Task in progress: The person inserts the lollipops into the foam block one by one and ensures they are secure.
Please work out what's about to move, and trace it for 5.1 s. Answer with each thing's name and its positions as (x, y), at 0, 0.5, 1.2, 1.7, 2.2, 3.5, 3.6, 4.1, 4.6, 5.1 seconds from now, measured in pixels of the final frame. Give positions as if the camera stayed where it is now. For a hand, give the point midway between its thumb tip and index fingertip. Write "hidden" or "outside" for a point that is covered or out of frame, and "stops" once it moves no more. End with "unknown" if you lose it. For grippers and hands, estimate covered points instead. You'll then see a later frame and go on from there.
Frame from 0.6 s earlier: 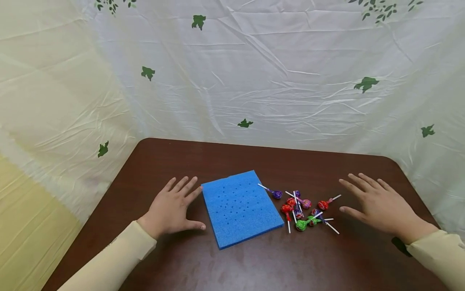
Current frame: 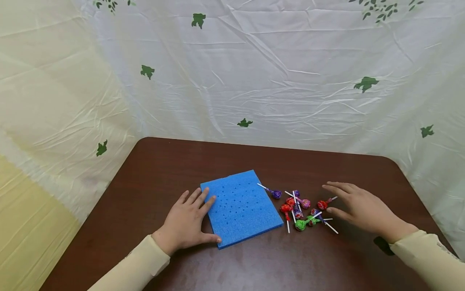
red lollipop: (323, 205) (323, 205) (323, 205) (322, 204) (324, 200) (306, 171) (301, 170) (270, 172) (249, 179) (246, 181)
right hand: (331, 198) (327, 200) (327, 203) (327, 204) (328, 199) (311, 173) (307, 173) (276, 174) (253, 179) (251, 181)

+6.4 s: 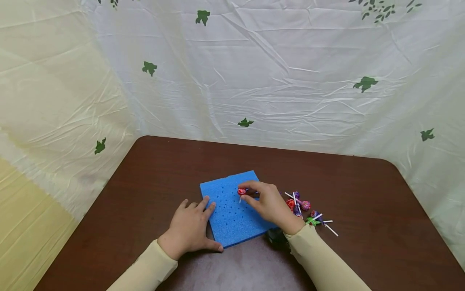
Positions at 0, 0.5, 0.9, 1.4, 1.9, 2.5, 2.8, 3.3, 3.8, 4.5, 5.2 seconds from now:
pink lollipop: (305, 205) (305, 205) (305, 205) (305, 205) (305, 205) (305, 205) (305, 203) (304, 204) (306, 201) (308, 185) (291, 173)
right hand: (247, 191) (247, 191) (251, 190) (283, 185) (310, 193) (312, 197) (310, 201) (309, 203) (311, 201) (312, 187) (296, 174)

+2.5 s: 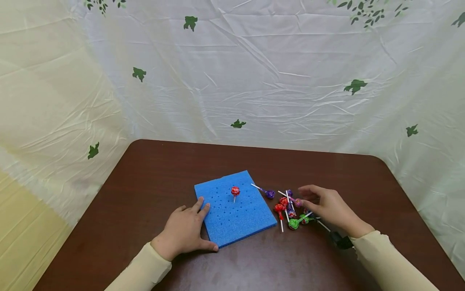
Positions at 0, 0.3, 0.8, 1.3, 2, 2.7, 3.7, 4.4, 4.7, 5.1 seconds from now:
pink lollipop: (298, 203) (299, 203) (298, 203) (300, 200) (301, 185) (284, 174) (252, 170) (246, 171) stops
right hand: (306, 196) (303, 200) (303, 203) (304, 201) (305, 187) (289, 175) (256, 168) (250, 172) stops

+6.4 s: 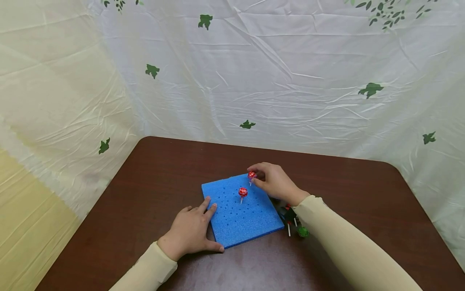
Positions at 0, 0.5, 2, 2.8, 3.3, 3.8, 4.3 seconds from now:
purple lollipop: (278, 197) (278, 197) (278, 197) (278, 196) (278, 192) (282, 186) (280, 182)
right hand: (257, 175) (258, 175) (284, 193) (283, 197) (284, 193) (288, 187) (285, 183)

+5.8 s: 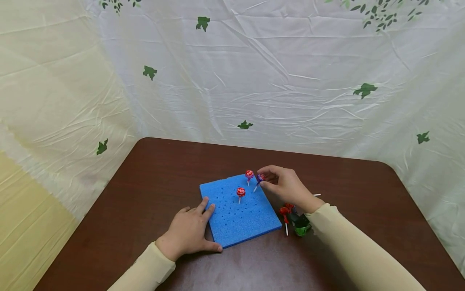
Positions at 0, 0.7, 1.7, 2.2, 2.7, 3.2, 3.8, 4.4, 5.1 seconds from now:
right hand: (267, 178) (264, 179) (263, 181) (262, 182) (262, 181) (265, 180) (275, 178) (290, 179) (303, 186)

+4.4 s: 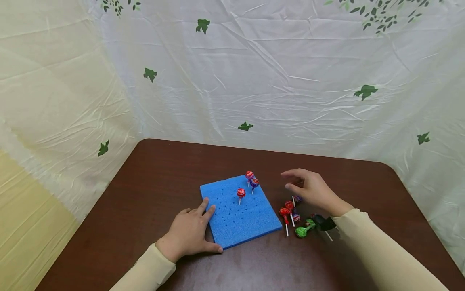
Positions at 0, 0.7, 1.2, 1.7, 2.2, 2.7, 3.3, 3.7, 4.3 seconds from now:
purple lollipop: (297, 198) (297, 198) (297, 198) (298, 197) (298, 197) (300, 195) (297, 187) (288, 183) (272, 185)
right hand: (290, 181) (303, 188) (304, 193) (303, 195) (302, 196) (304, 194) (301, 187) (293, 183) (278, 186)

